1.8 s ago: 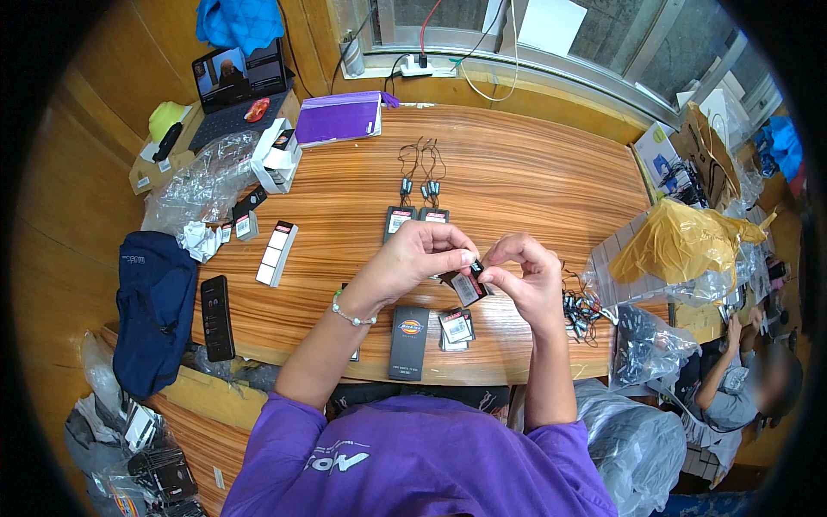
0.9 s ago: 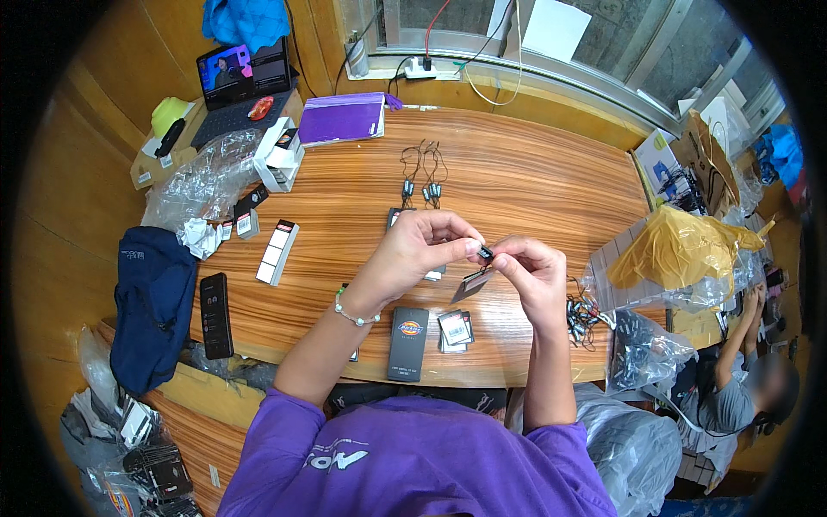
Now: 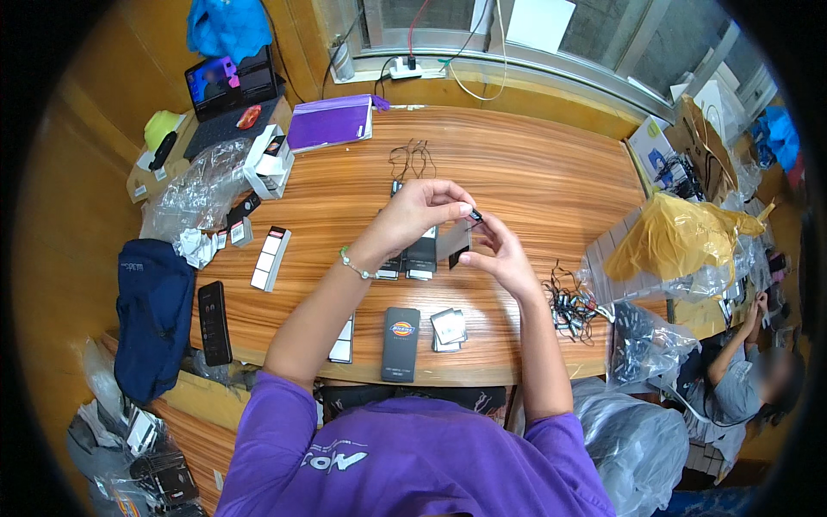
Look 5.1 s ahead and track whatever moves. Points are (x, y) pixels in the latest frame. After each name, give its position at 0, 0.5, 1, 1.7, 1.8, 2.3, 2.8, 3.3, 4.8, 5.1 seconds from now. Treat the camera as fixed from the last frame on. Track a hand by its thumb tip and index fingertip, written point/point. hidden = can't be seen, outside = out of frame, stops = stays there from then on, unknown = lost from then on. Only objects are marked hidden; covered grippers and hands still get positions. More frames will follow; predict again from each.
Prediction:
dark hang tag bundle with cord: (454, 242) (472, 243) (517, 232) (508, 239) (508, 240) (507, 243) (497, 234) (466, 238) (392, 242) (392, 242)
left hand: (470, 210)/(472, 208) (468, 199)/(470, 195) (464, 235)/(464, 230) (465, 246)/(464, 242) (464, 245)/(463, 242) (468, 237)/(467, 232) (489, 196)/(486, 167) (465, 225)/(455, 182) (404, 342)/(401, 306) (396, 333)/(393, 303)
right hand: (459, 260)/(466, 213) (454, 245)/(464, 223) (492, 232)/(482, 213) (485, 240)/(472, 224) (485, 239)/(472, 223) (482, 239)/(473, 222) (521, 190)/(502, 197) (512, 170)/(493, 165) (443, 279)/(443, 270) (455, 329)/(451, 307)

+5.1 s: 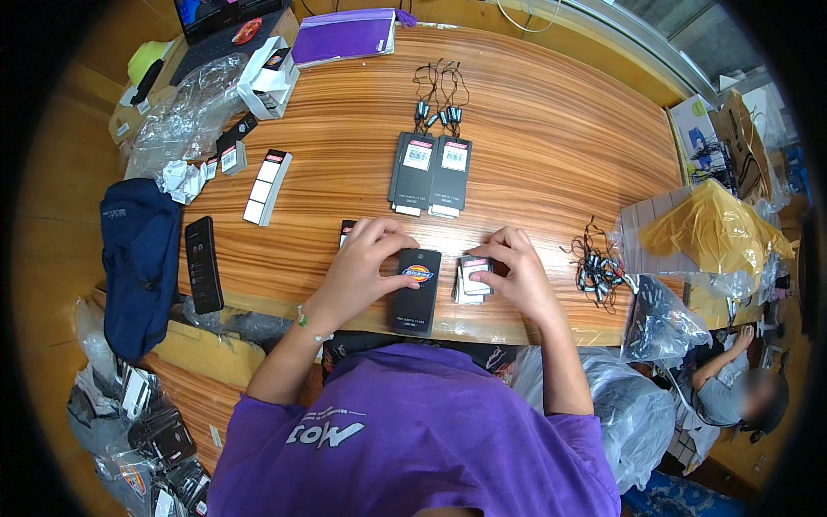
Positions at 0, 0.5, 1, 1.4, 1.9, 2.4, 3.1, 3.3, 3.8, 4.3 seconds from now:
dark hang tag with barcode label: (415, 291) (447, 295) (450, 286) (449, 286) (447, 288) (465, 290) (538, 273) (531, 273) (500, 262) (493, 247)
black cord with plastic seal: hidden hidden hidden hidden (605, 272) (602, 262) (574, 248) (574, 247) (546, 246) (539, 261)
left hand: (415, 279)/(414, 243) (435, 284)/(441, 251) (432, 270)/(437, 240) (432, 273)/(436, 243) (432, 273)/(437, 245) (456, 276)/(463, 251) (552, 263)/(556, 253) (549, 263)/(552, 252) (520, 253)/(527, 239) (513, 234)/(516, 221)
right hand: (479, 277)/(478, 252) (480, 273)/(495, 245) (603, 284)/(607, 278) (604, 279)/(607, 276) (605, 273)/(611, 272) (608, 254)/(613, 247) (595, 254)/(599, 243) (577, 257)/(575, 229) (550, 262)/(538, 257) (535, 241)/(525, 248)

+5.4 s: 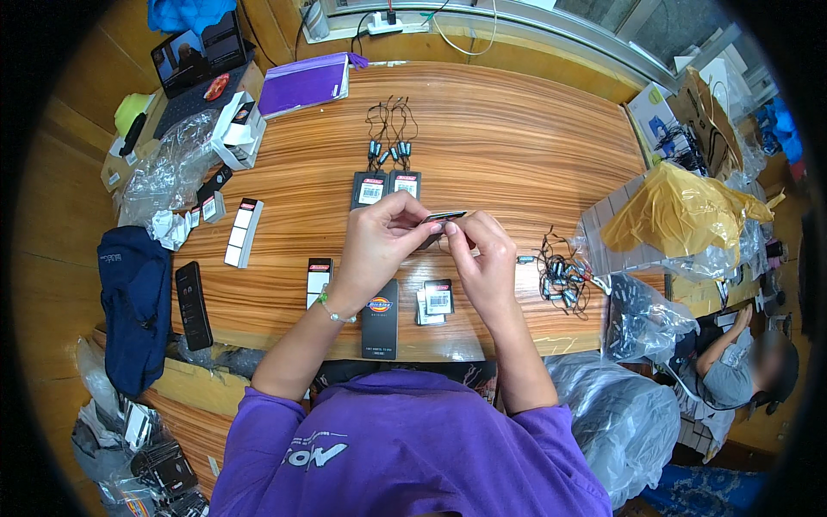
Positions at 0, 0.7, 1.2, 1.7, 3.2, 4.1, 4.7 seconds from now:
dark hang tag with barcode label: (435, 226) (444, 230) (453, 230) (448, 235) (440, 250) (439, 296) (435, 273)
black cord with plastic seal: (521, 260) (481, 278) (458, 262) (461, 248) (448, 226) (454, 266) (462, 197)
left hand: (436, 225)/(429, 220) (446, 243)/(441, 234) (446, 240)/(447, 229) (438, 233)/(440, 222) (437, 234)/(440, 216) (441, 270)/(448, 258) (436, 219)/(431, 185)
right hand: (450, 229)/(453, 232) (450, 230)/(445, 241) (453, 235)/(457, 228) (534, 189)/(522, 191) (459, 231)/(467, 222) (452, 263)/(465, 246) (470, 209)/(456, 231)

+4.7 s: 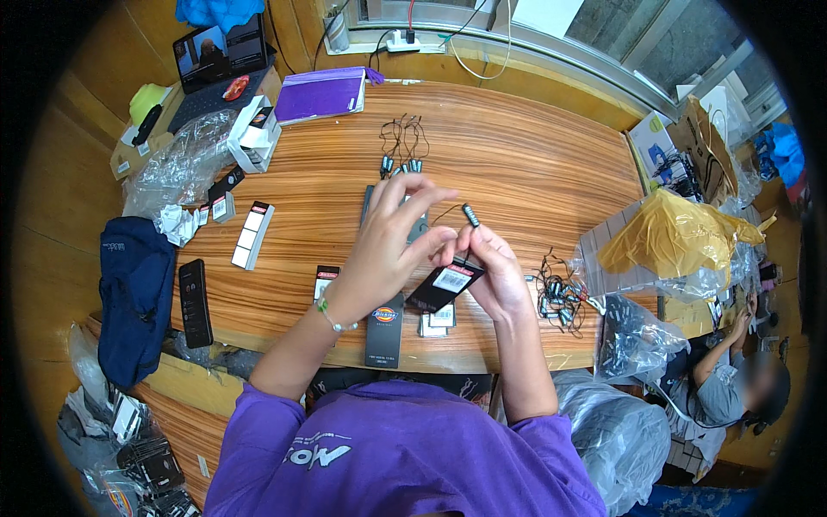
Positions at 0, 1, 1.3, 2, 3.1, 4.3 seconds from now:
dark hang tag with barcode label: (445, 286) (413, 237) (410, 219) stops
dark hang tag with barcode label: (384, 330) (384, 330) (384, 330) (384, 330) (398, 331) (486, 319)
black cord with plastic seal: (470, 216) (467, 175) (437, 152) (425, 175) stops
black cord with plastic seal: hidden (496, 278) (496, 278) (496, 278) (496, 278) (531, 273)
left hand: (448, 235)/(445, 202) (416, 219)/(427, 195) (409, 203)/(410, 183) (396, 246)/(388, 217) (399, 324)/(403, 296) (492, 306)/(499, 299)
right hand: (479, 227)/(464, 248) (509, 144)/(491, 144) (486, 74)/(473, 75) (423, 109)/(426, 104) (421, 315)/(424, 292) (543, 269)/(543, 251)

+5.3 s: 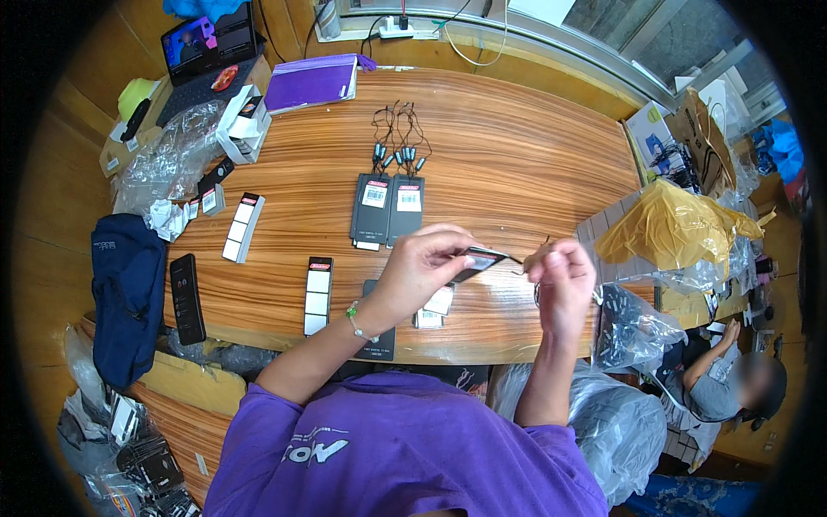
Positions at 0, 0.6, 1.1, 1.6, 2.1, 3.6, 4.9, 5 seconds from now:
dark hang tag with barcode label: (474, 264) (462, 240) (467, 245) (460, 245) (464, 245) (460, 253) (464, 238) (462, 238)
black cord with plastic seal: (529, 265) (487, 247) (484, 251) (480, 255) (476, 260) (469, 280) (520, 253) (492, 269)
left hand: (471, 262)/(478, 248) (457, 243)/(462, 228) (461, 257)/(469, 242) (461, 256)/(466, 238) (464, 263)/(469, 247) (461, 264)/(470, 249) (467, 270)/(483, 261) (464, 267)/(478, 254)
right hand: (550, 253)/(548, 251) (483, 253)/(486, 251) (482, 250)/(483, 254) (480, 249)/(483, 250) (483, 250)/(481, 259) (480, 256)/(487, 258) (548, 230)/(540, 235) (594, 216)/(582, 215)

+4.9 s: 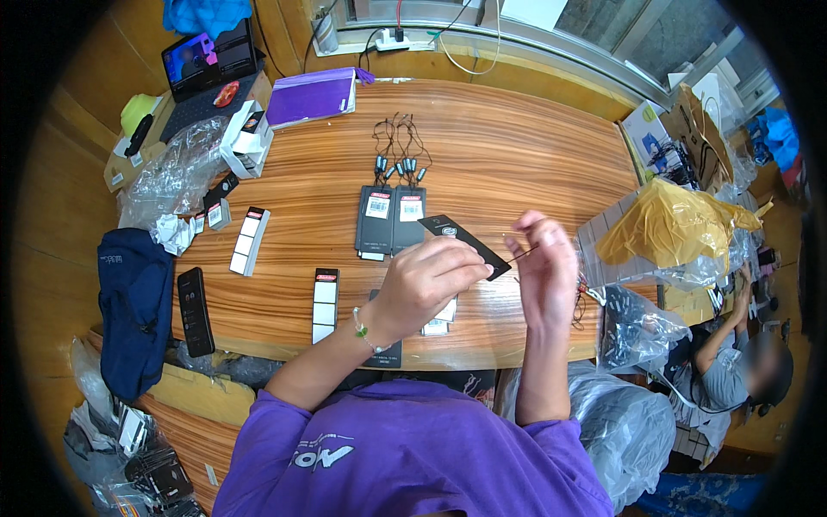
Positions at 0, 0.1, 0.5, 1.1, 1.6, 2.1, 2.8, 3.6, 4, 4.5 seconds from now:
dark hang tag with barcode label: (465, 246) (463, 245) (531, 256) (524, 271) hidden hidden (472, 274) (474, 275) (471, 272) (468, 268)
black cord with plastic seal: (517, 257) (492, 274) (535, 245) (528, 256) hidden hidden hidden hidden hidden (518, 259)
narrow white tag with red and black top: (324, 304) (324, 304) (324, 304) (317, 300) (442, 263) (459, 249) (474, 250) (466, 223) (463, 210) hidden
left hand: (469, 276)/(484, 267) (467, 274)/(479, 261) (337, 277)/(334, 245) (324, 279)/(322, 258) (452, 247)/(451, 234) (454, 260)/(456, 246) (476, 261)/(476, 250) (488, 253)/(491, 239) (504, 261)/(507, 251) (499, 259)/(504, 237)
right hand: (546, 234)/(539, 240) (591, 218)/(579, 218) (554, 227)/(565, 207) (542, 233)/(539, 234) (471, 250)/(477, 251) (468, 252)/(470, 256) (486, 247)/(482, 243) (503, 242)/(504, 233) (555, 231)/(546, 230) (601, 204)/(593, 199)

